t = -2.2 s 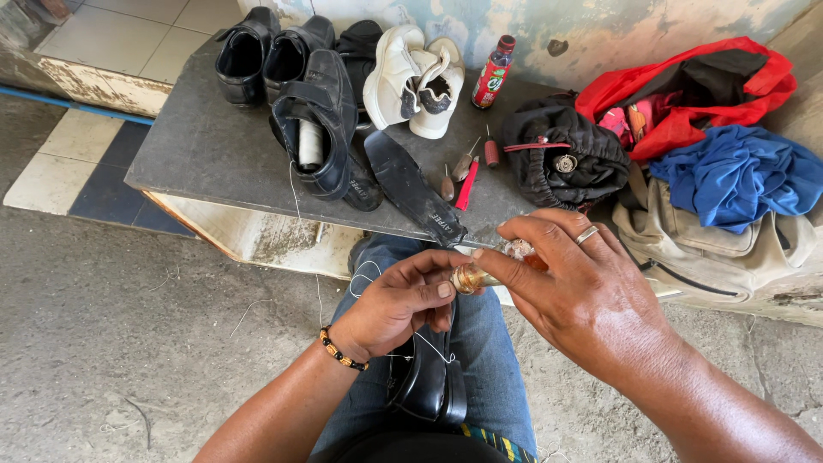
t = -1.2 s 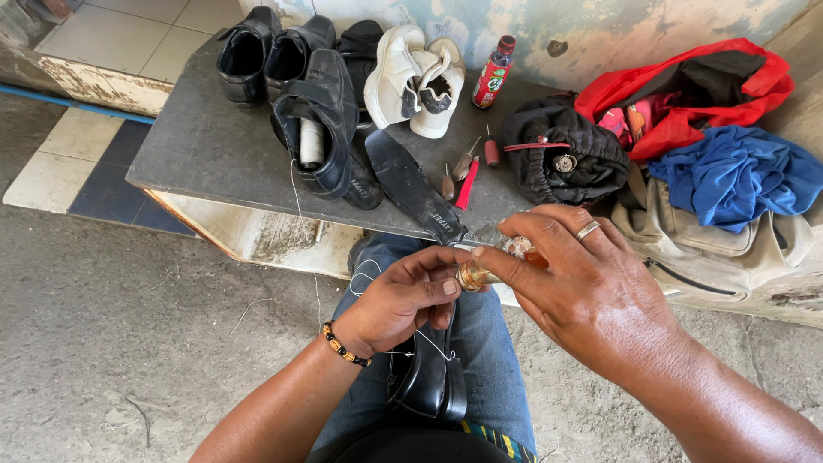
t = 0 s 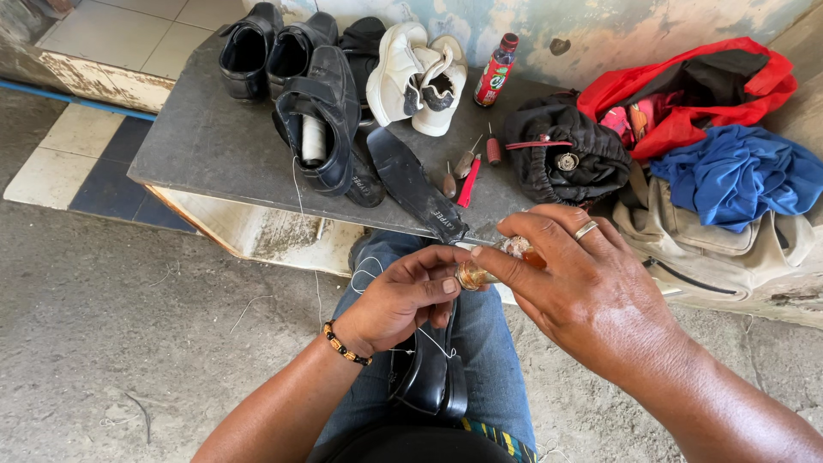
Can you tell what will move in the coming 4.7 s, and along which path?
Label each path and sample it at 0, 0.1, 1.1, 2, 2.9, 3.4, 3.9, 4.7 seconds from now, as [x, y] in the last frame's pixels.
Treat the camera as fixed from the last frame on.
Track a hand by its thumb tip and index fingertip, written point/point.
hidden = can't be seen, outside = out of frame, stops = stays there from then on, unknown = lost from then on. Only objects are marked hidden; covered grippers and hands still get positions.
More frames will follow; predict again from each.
left hand: [457, 286]/[473, 263] [458, 286]/[472, 262] [458, 287]/[474, 263] [458, 286]/[477, 261] [461, 284]/[481, 264] [462, 282]/[484, 265] [459, 280]/[485, 270] [462, 280]/[484, 275]
right hand: [506, 267]/[480, 254] [505, 269]/[480, 254] [507, 269]/[484, 255] [506, 289]/[499, 255] [499, 288]/[506, 249] [502, 283]/[508, 247] [499, 280]/[509, 249] [494, 277]/[505, 249]

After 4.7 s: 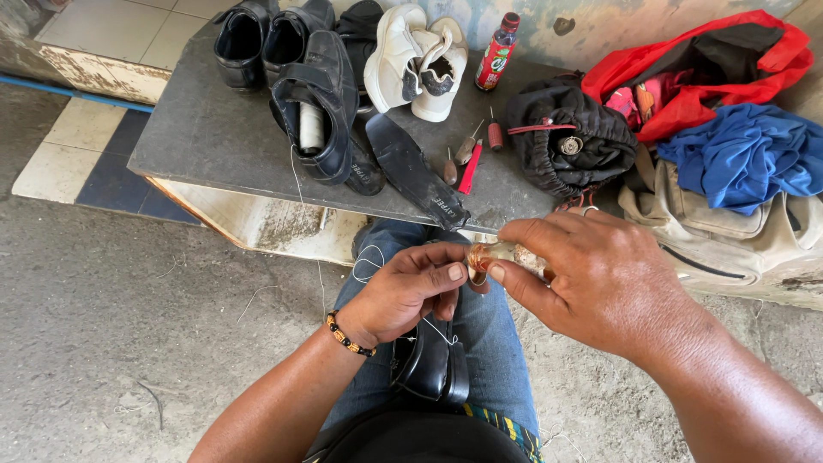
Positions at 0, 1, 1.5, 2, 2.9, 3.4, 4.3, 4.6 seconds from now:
small glass bottle of amber liquid: [511, 256] [542, 223] [462, 145] [439, 132] stops
small round metal bottle cap: [473, 273] [454, 251] [410, 255] [394, 248] [435, 231] [436, 221] [442, 145] [443, 126]
left hand: [462, 269]/[485, 264] [442, 256]/[463, 237] [399, 261]/[414, 245] [385, 255]/[399, 240] [425, 239]/[438, 220] [427, 227]/[438, 211] [437, 128]/[438, 126] [436, 130]/[445, 121]
right hand: [493, 266]/[505, 237] [549, 244]/[546, 211] [457, 151]/[473, 134] [428, 139]/[450, 125] [460, 246]/[436, 226] [466, 244]/[446, 222] [471, 288]/[466, 274] [471, 286]/[466, 271]

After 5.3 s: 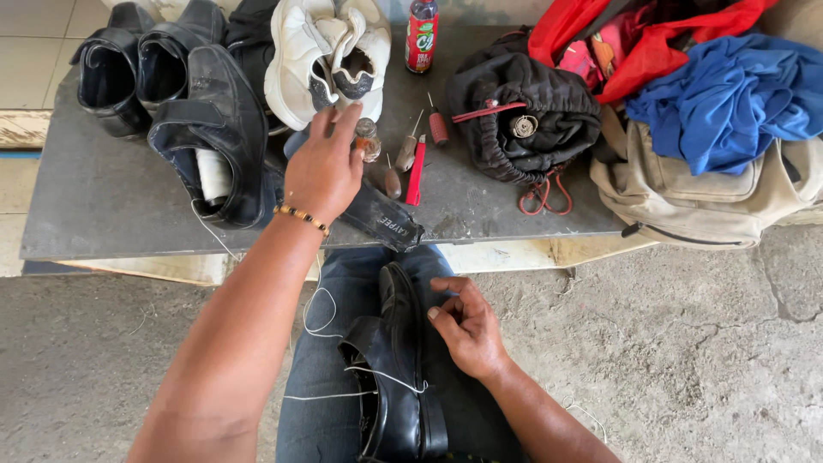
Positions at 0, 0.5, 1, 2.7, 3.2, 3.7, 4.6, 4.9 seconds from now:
white thread: [321, 319] [344, 281] [346, 281] [336, 453] hidden hidden [427, 410] [406, 371]
left hand: [358, 153]/[360, 106] [353, 290]/[352, 278] [347, 291]/[350, 282] outside unknown
right hand: [434, 310]/[434, 285] [429, 311]/[431, 285] [430, 313]/[429, 292] [429, 312]/[429, 288] [430, 312]/[429, 289] [436, 315]/[436, 290] [454, 383]/[474, 368] [474, 367]/[484, 348]

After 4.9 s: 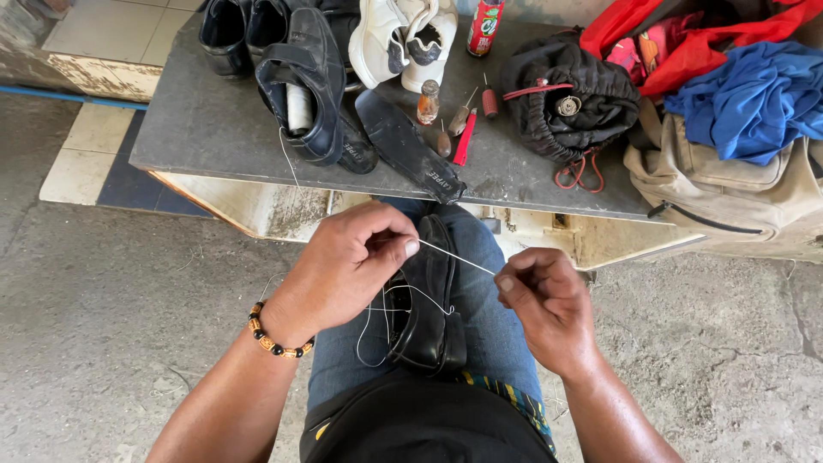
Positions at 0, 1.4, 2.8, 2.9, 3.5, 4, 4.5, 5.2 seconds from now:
white thread: [453, 256] [439, 258] [454, 279] [453, 278] [453, 267] [468, 311] [463, 287] [439, 272]
left hand: [411, 243]/[417, 241] [400, 208]/[404, 219] [405, 252]/[403, 257] [402, 249]/[403, 251] [395, 238]/[396, 237] [459, 295]/[458, 297] [425, 267]/[425, 265] [376, 238]/[378, 237]
right hand: [503, 283]/[514, 266] [478, 312]/[483, 311] [509, 319]/[509, 324] [508, 319]/[506, 324] [525, 307]/[521, 313] [500, 325]/[487, 294] [498, 319]/[505, 323] [507, 319]/[511, 325]

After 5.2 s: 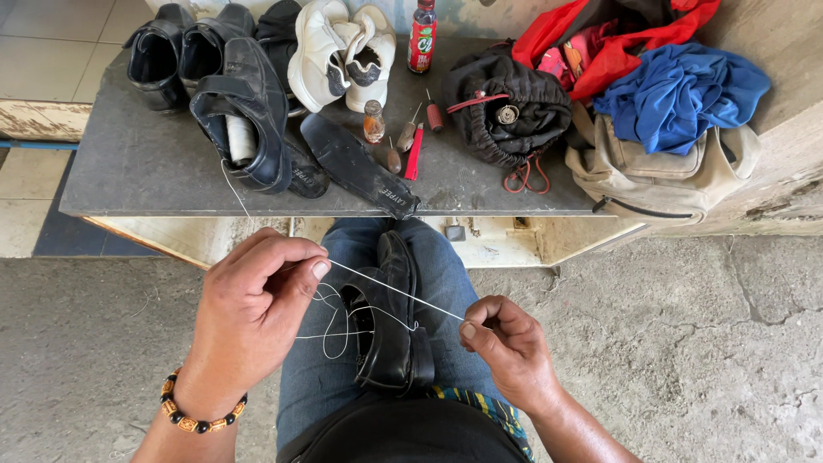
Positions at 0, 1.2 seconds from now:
white thread: [392, 288] [367, 292]
left hand: [321, 263]/[323, 261] [362, 258]/[366, 259]
right hand: [467, 326]/[471, 331] [428, 309]/[435, 317]

